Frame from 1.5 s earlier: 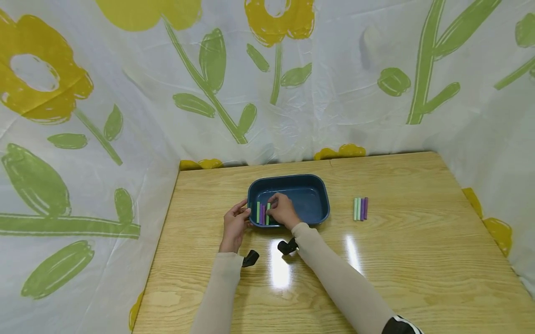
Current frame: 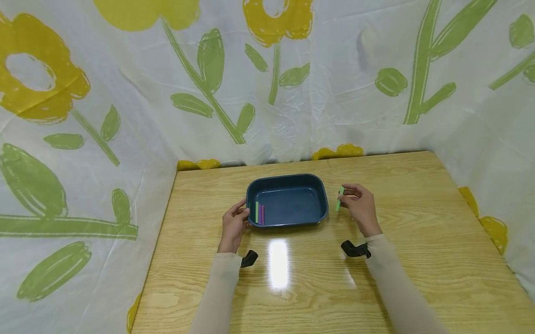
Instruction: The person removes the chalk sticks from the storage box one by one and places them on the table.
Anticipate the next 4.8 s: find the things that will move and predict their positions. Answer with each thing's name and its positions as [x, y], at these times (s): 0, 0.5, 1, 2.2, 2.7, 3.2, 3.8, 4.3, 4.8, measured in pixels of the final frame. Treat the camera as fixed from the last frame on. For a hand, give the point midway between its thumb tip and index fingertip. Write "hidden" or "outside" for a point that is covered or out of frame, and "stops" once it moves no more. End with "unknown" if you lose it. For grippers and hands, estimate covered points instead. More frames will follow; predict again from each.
green chalk stick: [339, 199] [361, 205] [371, 208] hidden [367, 209] stops
right hand: [340, 192] [362, 196] [371, 201] [348, 196] [320, 191] [293, 198] [275, 198] [261, 201] [259, 203]

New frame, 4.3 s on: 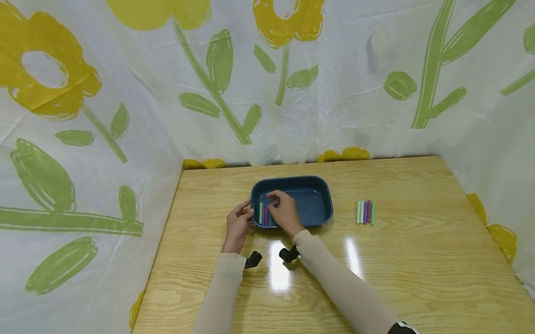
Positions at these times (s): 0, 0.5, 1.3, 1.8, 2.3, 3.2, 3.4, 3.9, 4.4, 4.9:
pinkish-purple chalk stick: [267, 216] [267, 216] [266, 215] [267, 206] [291, 212] [361, 200] [373, 202] [379, 214] [377, 216] hidden
right hand: [266, 201] [263, 204] [265, 212] [264, 198] [283, 204] [362, 192] [373, 195] [380, 206] [377, 207] [368, 202]

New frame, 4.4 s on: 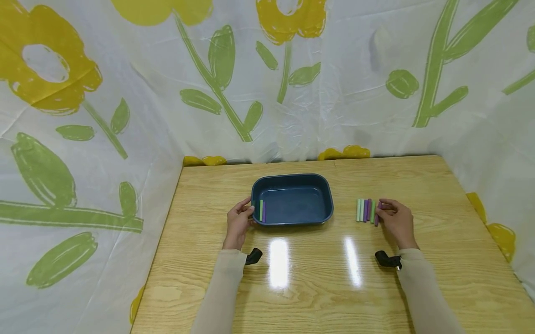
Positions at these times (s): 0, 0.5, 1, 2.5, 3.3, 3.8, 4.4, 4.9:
violet chalk stick: [264, 212] [264, 212] [264, 212] [264, 212] [264, 212] [264, 211] [266, 210] [283, 203]
right hand: [377, 206] [368, 200] [343, 196] [269, 200] [262, 207] [262, 211] [264, 205] [280, 195]

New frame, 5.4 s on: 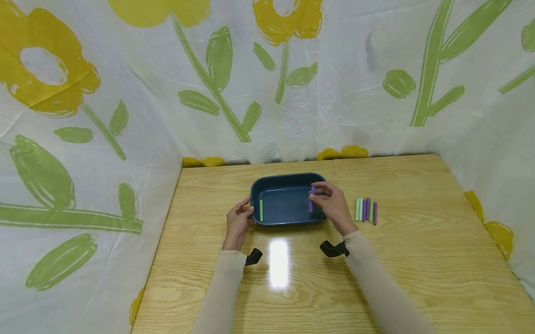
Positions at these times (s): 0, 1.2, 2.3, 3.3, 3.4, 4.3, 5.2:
violet chalk stick: [312, 199] [380, 210] stops
right hand: [311, 191] [381, 202] [374, 195] [308, 190] [300, 192] [266, 197] [259, 201]

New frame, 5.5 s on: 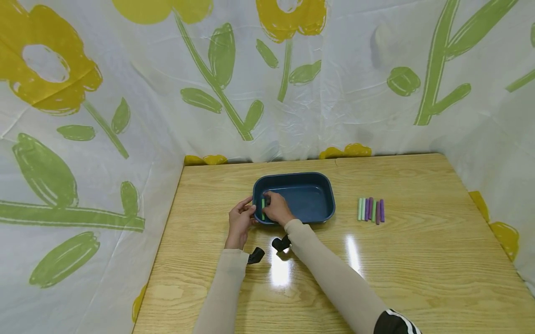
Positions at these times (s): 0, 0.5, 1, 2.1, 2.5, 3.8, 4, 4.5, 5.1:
green chalk stick: [263, 210] [262, 211] [262, 205] [338, 193] [361, 196] [393, 210] stops
right hand: [261, 203] [259, 209] [259, 200] [338, 188] [362, 191] [394, 204] stops

